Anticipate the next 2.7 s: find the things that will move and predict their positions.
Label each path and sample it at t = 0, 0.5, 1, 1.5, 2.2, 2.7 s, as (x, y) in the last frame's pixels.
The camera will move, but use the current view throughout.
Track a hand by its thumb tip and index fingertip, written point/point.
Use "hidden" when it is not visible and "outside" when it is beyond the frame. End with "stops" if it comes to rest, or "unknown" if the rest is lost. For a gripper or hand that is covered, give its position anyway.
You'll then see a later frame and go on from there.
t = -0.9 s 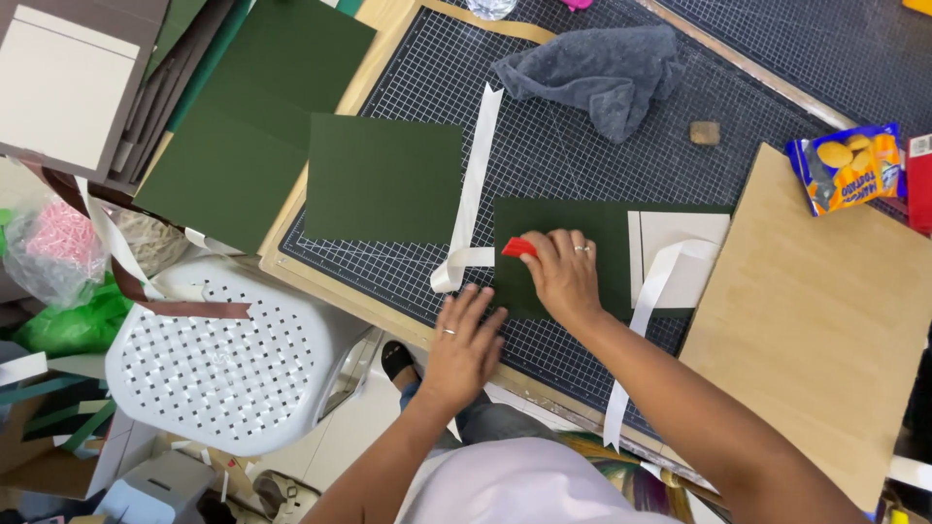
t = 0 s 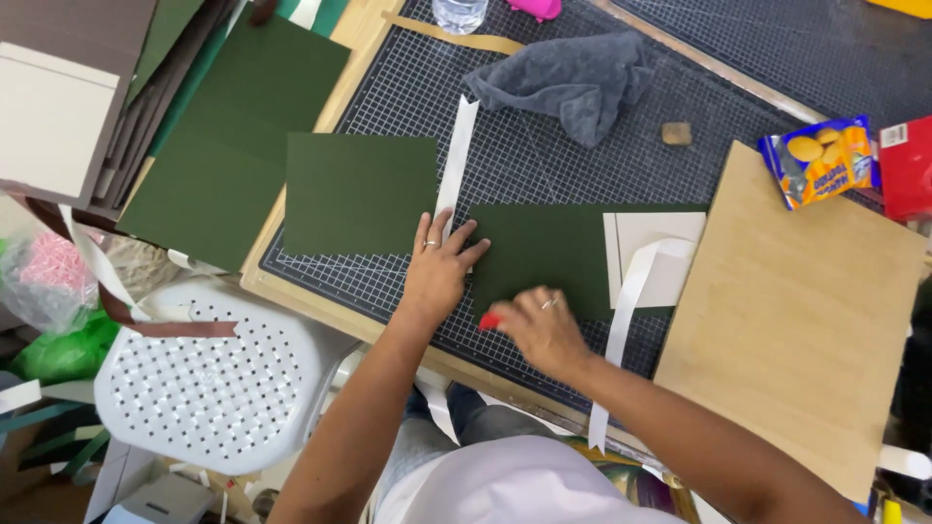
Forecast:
red plastic scraper: (491, 320) (640, 151) stops
dark green folder with white panel and ribbons: (585, 262) (585, 262) (579, 274) (572, 266) (602, 232) (617, 292)
small brown eraser block: (676, 134) (676, 134) (676, 134) (676, 134) (670, 154) (657, 198)
left hand: (466, 265)/(486, 246) (494, 269)/(483, 226) (498, 351)/(471, 321) (484, 298)/(459, 273) (523, 231)/(514, 205) (572, 281)/(564, 240)
right hand: (502, 319)/(501, 303) (637, 172)/(660, 143) (547, 251)/(553, 208) (544, 234)/(554, 208) (661, 167)/(672, 139) (652, 220)/(674, 176)

